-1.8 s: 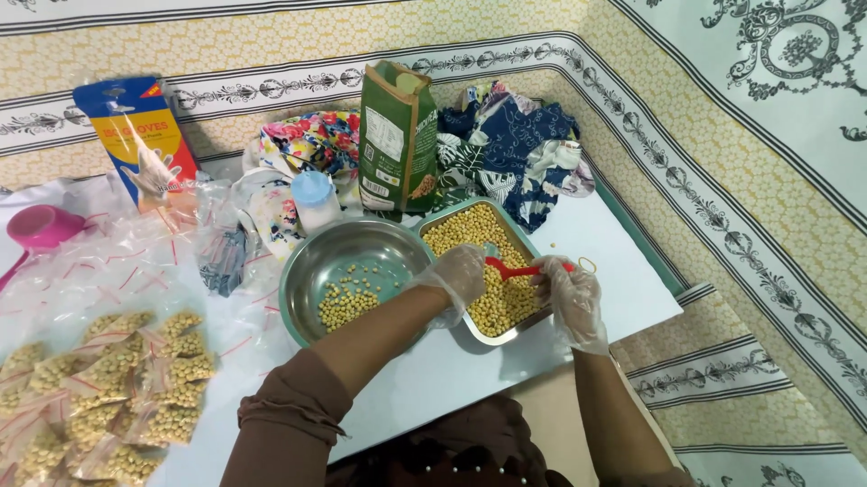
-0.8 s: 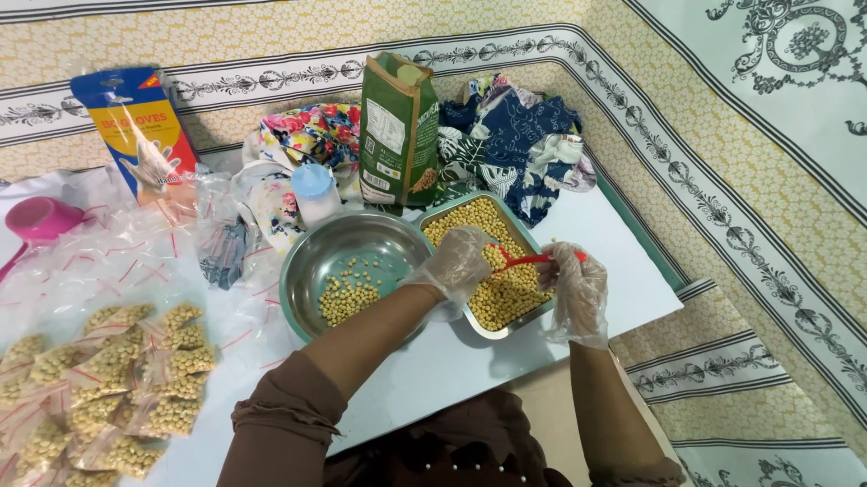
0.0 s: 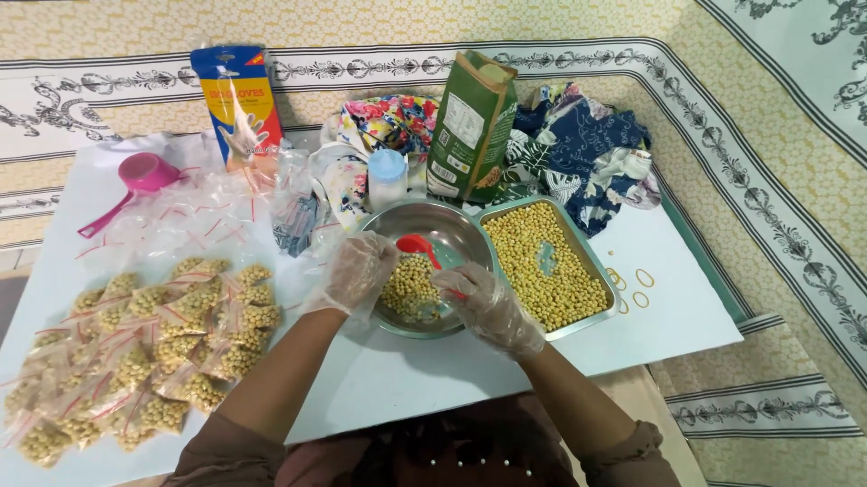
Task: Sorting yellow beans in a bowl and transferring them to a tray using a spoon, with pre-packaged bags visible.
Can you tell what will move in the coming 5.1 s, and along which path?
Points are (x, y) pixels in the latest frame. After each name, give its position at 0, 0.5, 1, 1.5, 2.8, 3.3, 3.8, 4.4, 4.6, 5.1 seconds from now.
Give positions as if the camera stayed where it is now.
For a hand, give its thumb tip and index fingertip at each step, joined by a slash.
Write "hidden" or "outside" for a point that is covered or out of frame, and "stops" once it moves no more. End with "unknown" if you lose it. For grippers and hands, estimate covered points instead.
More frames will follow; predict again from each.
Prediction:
red plastic spoon: (428, 257) (564, 221) (565, 247) (577, 269) (461, 254) (536, 232) (589, 270) (598, 278) (599, 270) (593, 266)
left hand: (394, 250)/(391, 251) (484, 252)/(487, 241) (512, 259)/(511, 260) (533, 273)/(528, 256) (433, 253)/(432, 248) (467, 262)/(468, 253) (548, 299)/(529, 294) (554, 299)/(541, 279) (564, 291)/(545, 274) (555, 278)/(543, 264)
right hand: (441, 289)/(435, 280) (580, 239)/(571, 229) (577, 272)/(566, 257) (610, 266)/(599, 266) (478, 273)/(468, 266) (551, 250)/(539, 239) (592, 286)/(587, 281) (627, 266)/(617, 269) (629, 261)/(618, 260) (623, 257)/(612, 259)

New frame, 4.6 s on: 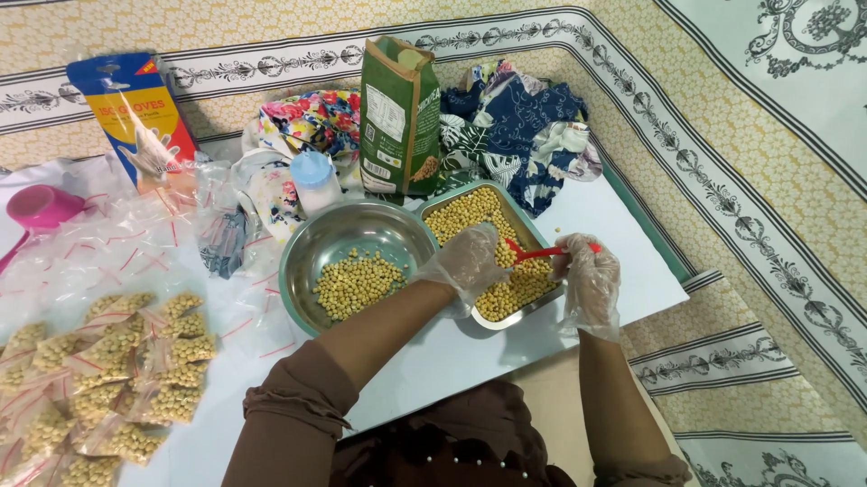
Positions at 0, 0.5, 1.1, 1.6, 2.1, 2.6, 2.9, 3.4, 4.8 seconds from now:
red plastic spoon: (539, 253) (532, 251) (504, 226) (357, 245) (430, 212) (503, 207) (493, 215) (500, 245) (405, 230)
left hand: (509, 277)/(489, 263) (502, 265)/(488, 252) (478, 248)/(462, 214) (348, 246)/(342, 243) (374, 231)/(375, 227) (465, 226)/(463, 229) (466, 224)/(465, 232) (469, 238)/(465, 235) (388, 236)/(381, 212)
right hand: (567, 240)/(557, 240) (559, 238)/(549, 240) (532, 207)/(521, 211) (377, 262)/(367, 256) (458, 225)/(445, 218) (503, 227)/(500, 218) (496, 235)/(494, 226) (520, 232)/(515, 237) (435, 225)/(423, 226)

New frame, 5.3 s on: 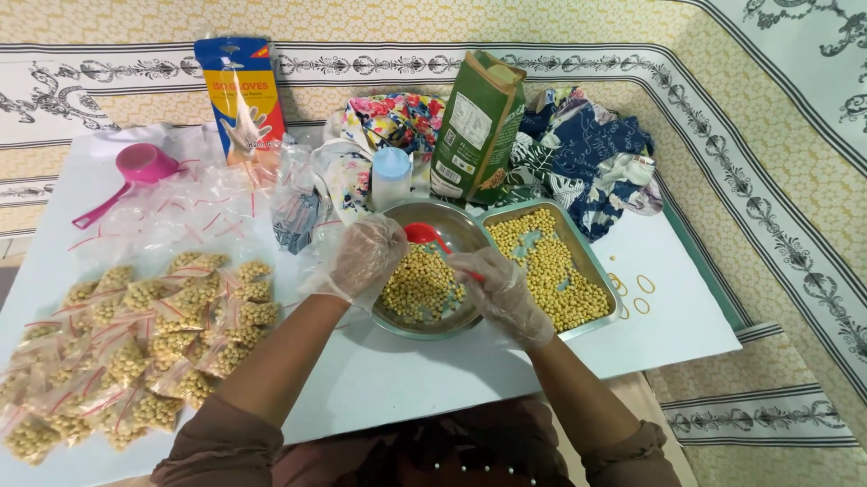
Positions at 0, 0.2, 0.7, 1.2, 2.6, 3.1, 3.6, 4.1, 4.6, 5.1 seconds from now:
red plastic spoon: (439, 245) (493, 224) (582, 241) (589, 267) (602, 269) (592, 256) (475, 245) (454, 241) (561, 224) (570, 237)
left hand: (401, 240)/(402, 238) (441, 233)/(439, 230) (536, 278)/(530, 258) (545, 300)/(534, 276) (552, 284)/(540, 265) (554, 268)/(537, 241) (442, 263)/(432, 229) (410, 239)/(412, 241) (499, 241)/(494, 236) (538, 268)/(526, 270)
right hand: (460, 270)/(449, 258) (518, 247)/(508, 236) (585, 264)/(584, 251) (587, 285)/(583, 280) (628, 260)/(617, 264) (620, 243)/(609, 246) (495, 236)/(483, 243) (470, 259)/(464, 252) (579, 238)/(571, 232) (563, 271)/(561, 250)

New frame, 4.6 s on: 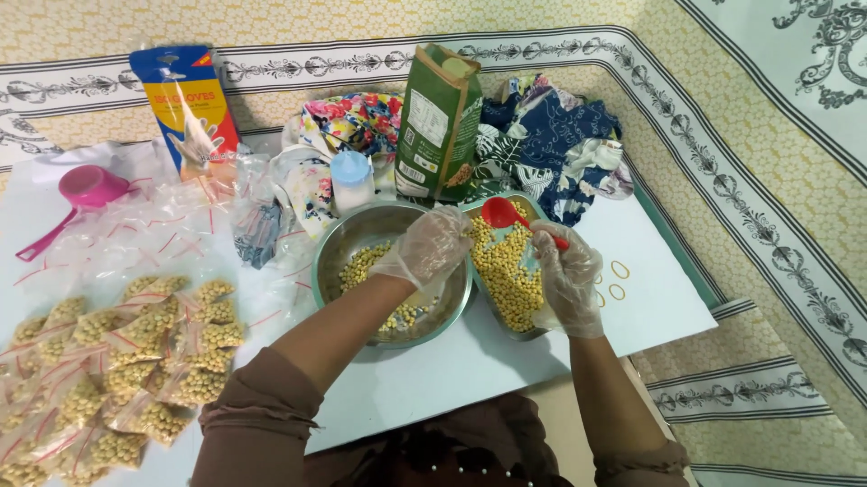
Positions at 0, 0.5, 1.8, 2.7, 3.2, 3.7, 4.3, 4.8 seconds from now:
red plastic spoon: (518, 221) (531, 232) (520, 251) stops
small white bottle with blue cap: (352, 181) (352, 181) (355, 178) (383, 188) (391, 198) (380, 210) (364, 183) (356, 173)
left hand: (467, 239)/(463, 233) (508, 264)/(497, 266) (380, 177)/(344, 150) (347, 212)/(336, 178) (358, 227)/(360, 196) (370, 244)/(355, 181) (383, 205)/(348, 147) (350, 179)/(327, 147)
right hand: (539, 233)/(531, 227) (529, 266)/(526, 244) (372, 184)/(363, 168) (346, 177)/(397, 132) (367, 183)/(408, 147) (348, 199)/(379, 159) (349, 154)/(378, 146) (363, 143)/(369, 143)

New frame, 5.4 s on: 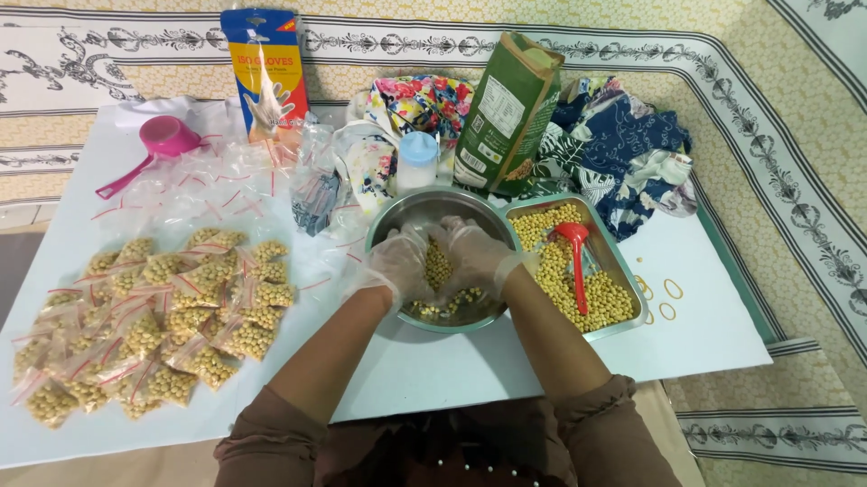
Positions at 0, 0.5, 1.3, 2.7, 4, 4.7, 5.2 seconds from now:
left hand: (438, 297)/(422, 235) (421, 262)/(417, 263) (410, 252)/(402, 265) (461, 303)/(417, 204) (442, 275)/(436, 234) (433, 247)/(443, 249) (443, 296)/(433, 250)
right hand: (439, 318)/(441, 228) (448, 273)/(430, 254) (433, 267)/(446, 239) (437, 284)/(452, 238) (441, 309)/(452, 241) (445, 244)/(433, 237) (435, 313)/(438, 231)

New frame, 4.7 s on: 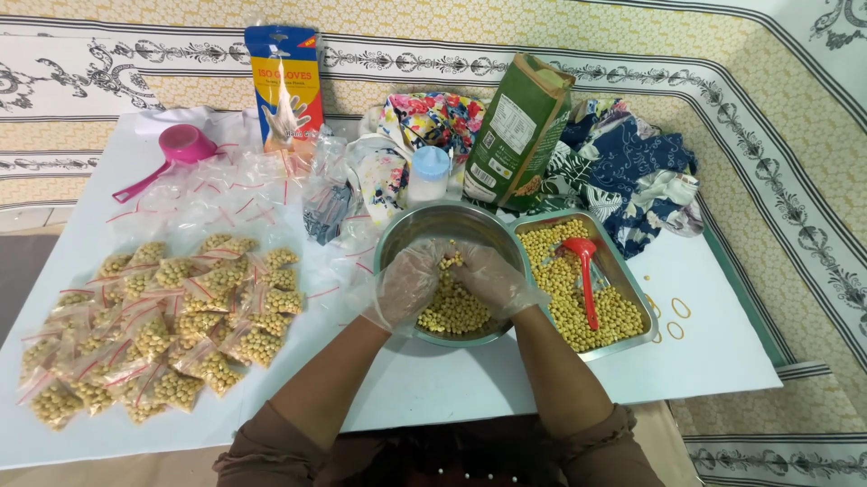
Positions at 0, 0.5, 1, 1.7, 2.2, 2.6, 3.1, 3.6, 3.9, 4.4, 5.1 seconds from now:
left hand: (444, 265)/(453, 267) (451, 314)/(442, 268) (447, 283)/(444, 272) (451, 318)/(438, 256) (441, 316)/(437, 270) (431, 301)/(432, 273) (420, 292)/(422, 283) (443, 279)/(438, 271) (445, 280)/(420, 243) (447, 277)/(431, 280) (452, 300)/(436, 258)
right hand: (456, 262)/(444, 256) (445, 331)/(448, 250) (461, 283)/(446, 269) (451, 320)/(460, 266) (457, 309)/(443, 280) (459, 278)/(462, 278) (448, 332)/(438, 258) (470, 275)/(459, 262) (439, 275)/(459, 246) (455, 299)/(460, 290) (447, 302)/(457, 252)

